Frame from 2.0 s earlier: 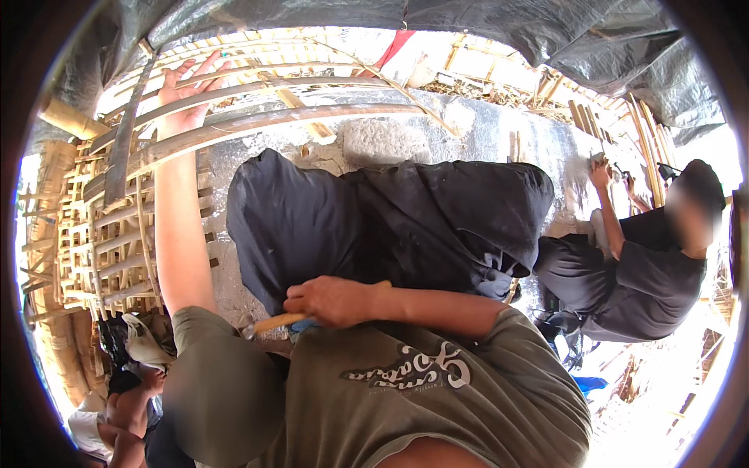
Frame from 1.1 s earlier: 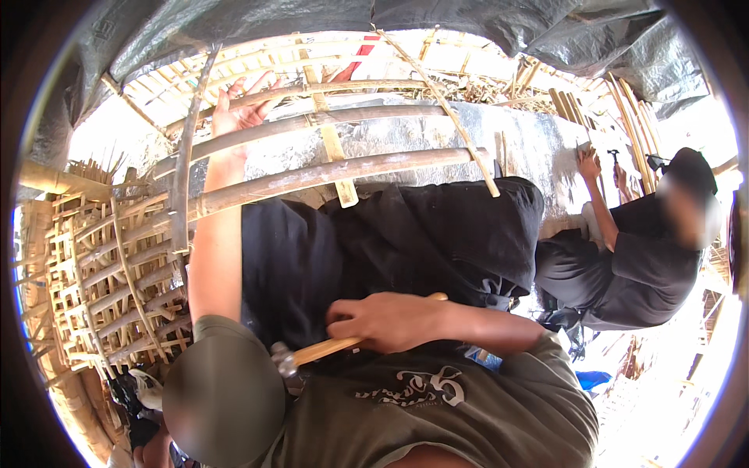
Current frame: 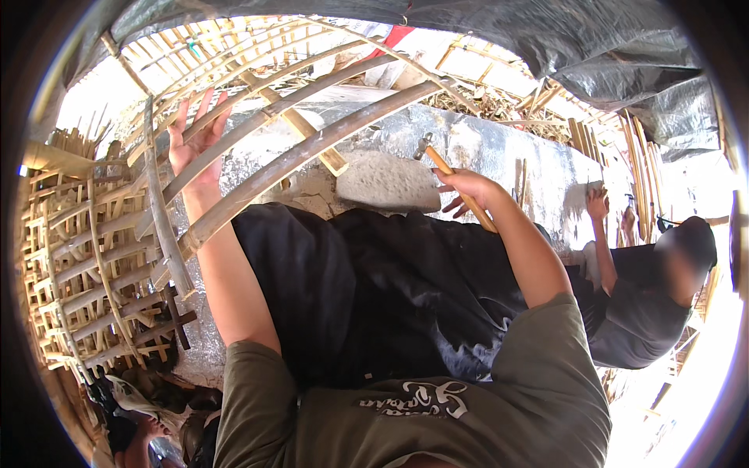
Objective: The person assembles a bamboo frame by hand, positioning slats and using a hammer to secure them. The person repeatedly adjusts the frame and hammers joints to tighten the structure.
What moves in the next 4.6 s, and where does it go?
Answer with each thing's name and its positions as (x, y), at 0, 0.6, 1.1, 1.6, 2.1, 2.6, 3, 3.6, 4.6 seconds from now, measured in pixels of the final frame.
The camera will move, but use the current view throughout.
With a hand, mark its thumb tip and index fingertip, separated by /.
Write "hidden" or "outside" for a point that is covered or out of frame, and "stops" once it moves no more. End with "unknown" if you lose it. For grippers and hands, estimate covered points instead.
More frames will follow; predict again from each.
bamboo slat frame: (255, 84) (258, 91) (272, 88) (308, 98) (325, 107) (336, 119) (324, 129) (335, 127) (336, 124)
wooden-handled hammer: (452, 179) (451, 178) (447, 176) (515, 134) (390, 151) (399, 145) (390, 155) stops
grey stone block: (389, 181) (382, 179) (364, 175) (365, 185) stops
left hand: (165, 127)/(189, 102) (162, 127)/(187, 103) (182, 114)/(206, 96) (241, 100)/(257, 87) (260, 102)/(278, 90) (271, 100)/(288, 102) (242, 156)/(250, 154) (311, 141)/(297, 144) (342, 155)/(309, 168)
right hand: (434, 173)/(440, 175) (434, 164)/(434, 171) (434, 159)/(428, 154) (500, 122)/(503, 113) (388, 160)/(392, 152) (398, 157)/(403, 154) (391, 161)/(396, 155) stops

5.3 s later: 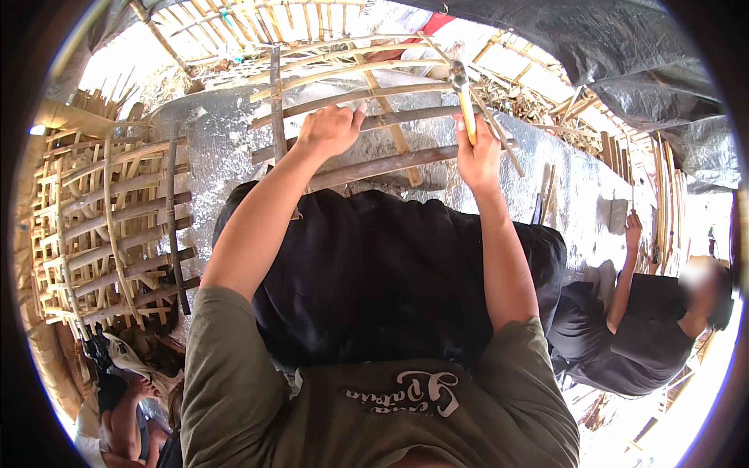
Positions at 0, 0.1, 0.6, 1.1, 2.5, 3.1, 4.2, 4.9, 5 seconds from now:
wooden-handled hammer: (469, 117) (469, 120) (414, 146) (425, 133) (419, 137) (418, 137) (422, 142) (456, 163) (459, 160)
left hand: (367, 109)/(343, 129) (365, 108)/(341, 131) (358, 116)/(333, 131) (362, 120)/(340, 136) (378, 150)/(349, 104) (369, 180)/(350, 119) (387, 181)/(359, 124) (388, 174)/(358, 120) (387, 175)/(357, 120)
right hand: (458, 125)/(463, 124) (452, 129)/(459, 126) (416, 148)/(418, 136) (424, 141)/(430, 131) (420, 145)/(422, 129) (420, 144)/(423, 130) (421, 146)/(424, 131) (455, 167)/(454, 151) (457, 165)/(459, 150)

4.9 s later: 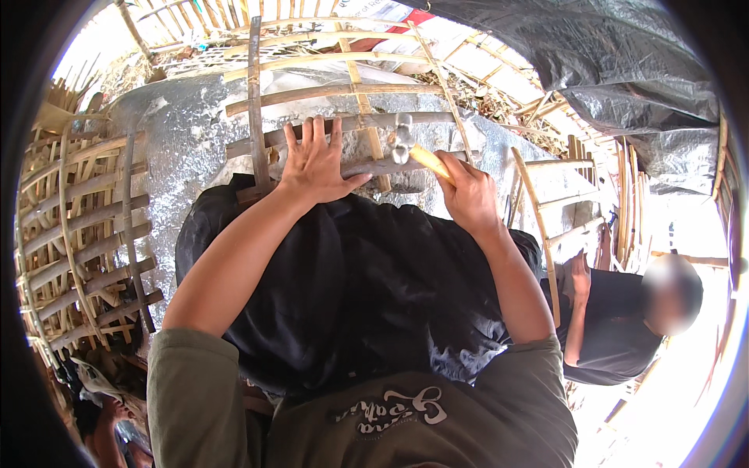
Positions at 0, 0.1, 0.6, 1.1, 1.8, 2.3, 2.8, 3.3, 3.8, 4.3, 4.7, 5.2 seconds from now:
wooden-handled hammer: (440, 168) (442, 165) (433, 170) (415, 197) (413, 199) (418, 190) (417, 193) (423, 176) (419, 183) (433, 183) (420, 181) (438, 174)
left hand: (365, 177)/(335, 116) (363, 177)/(335, 116) (359, 168)/(335, 109) (353, 168)/(335, 113) (358, 167)/(337, 112) stops
right hand: (438, 173)/(438, 156) (440, 170)/(442, 155) (430, 178)/(434, 162) (419, 204)/(419, 188) (421, 207)/(420, 191) (423, 201)/(424, 187) (419, 197)/(427, 191) (419, 185)/(431, 181) (420, 195)/(430, 193) (425, 195)/(436, 194) (418, 190)/(428, 189) (420, 189)/(431, 188)

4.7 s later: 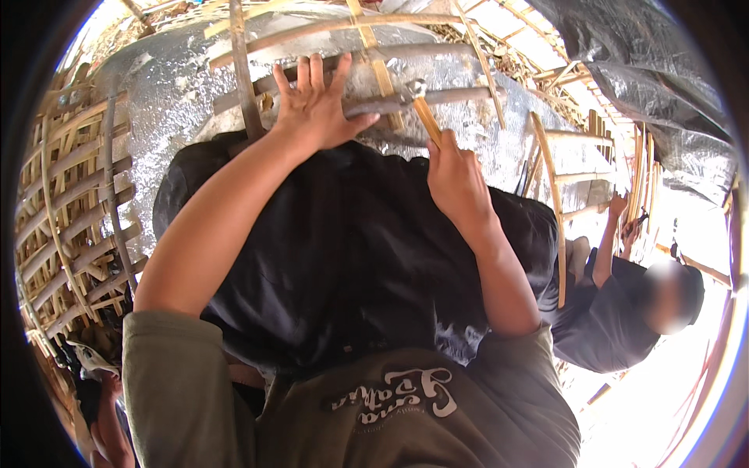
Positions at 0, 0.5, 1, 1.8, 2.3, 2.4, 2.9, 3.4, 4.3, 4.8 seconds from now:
wooden-handled hammer: (437, 135) (459, 128) (447, 132) (428, 137) (430, 137) (428, 136) (426, 137) (448, 132) (429, 139) (428, 139)
left hand: (371, 113)/(347, 52) (371, 115)/(349, 54) (372, 115)/(348, 54) (351, 66)/(315, 44) (335, 61)/(305, 75) (334, 60)/(303, 72) (346, 76)/(303, 60) stops
right hand: (433, 145)/(445, 144) (436, 143)/(449, 143) (439, 144)/(451, 144) (423, 149)/(435, 149) (423, 147)/(435, 146) (422, 148)/(435, 146) (419, 148)/(431, 145) (434, 143)/(455, 133) (422, 148)/(434, 150) (420, 148)/(433, 149)

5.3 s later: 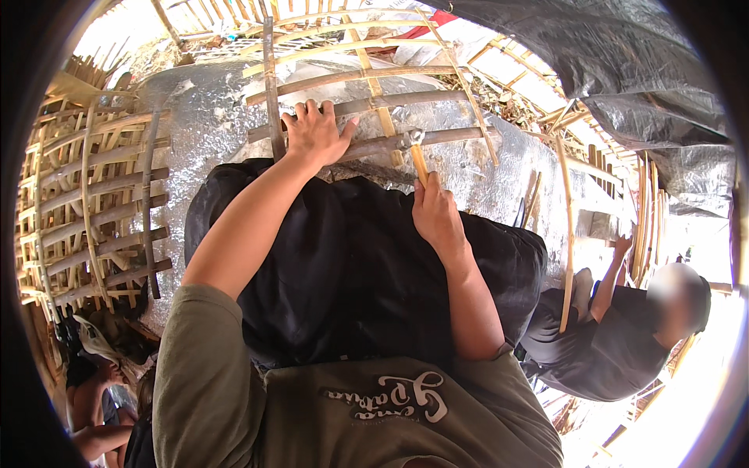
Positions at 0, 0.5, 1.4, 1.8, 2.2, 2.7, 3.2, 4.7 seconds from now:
bamboo slat frame: (370, 75) (368, 76) (367, 75) (369, 74) (368, 74) (370, 75) (381, 57) (274, 148)
wooden-handled hammer: (424, 175) (427, 176) (425, 175) (422, 173) (422, 176) (422, 178) (503, 168) (520, 185)
left hand: (354, 121)/(322, 107) (358, 120)/(346, 89) (363, 123)/(335, 92) (359, 122)/(329, 95) (361, 122)/(330, 99) (360, 122)/(331, 101) (365, 101)/(323, 80) (204, 247)/(188, 208)
right hand: (418, 184)/(429, 184) (421, 183)/(432, 182) (420, 186)/(433, 180) (418, 186)/(429, 185) (418, 186)/(429, 184) (414, 187)/(429, 178) (496, 160)/(491, 167) (508, 166)/(509, 181)

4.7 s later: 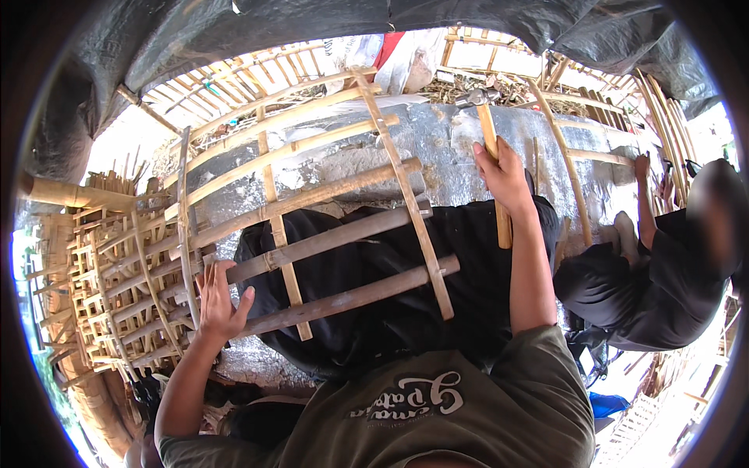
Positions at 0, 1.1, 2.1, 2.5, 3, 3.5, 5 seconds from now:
bamboo slat frame: (281, 206) (295, 230) (289, 204) (289, 107) (293, 148) (264, 124) (276, 214)
wooden-handled hammer: (495, 158) (408, 198) (452, 177) (585, 160) (575, 182) (539, 166) (447, 192)
left hand: (249, 289)/(231, 264) (253, 274)/(238, 255) (288, 162)/(282, 167) (265, 95)/(256, 86) (271, 151)/(271, 139) (236, 126)/(242, 115) (259, 196)/(270, 194)
right hand: (474, 146)/(485, 159) (397, 233)/(418, 206) (420, 189)/(441, 179) (558, 149)/(561, 152) (559, 156)/(559, 168) (521, 146)/(527, 161) (418, 187)/(430, 179)

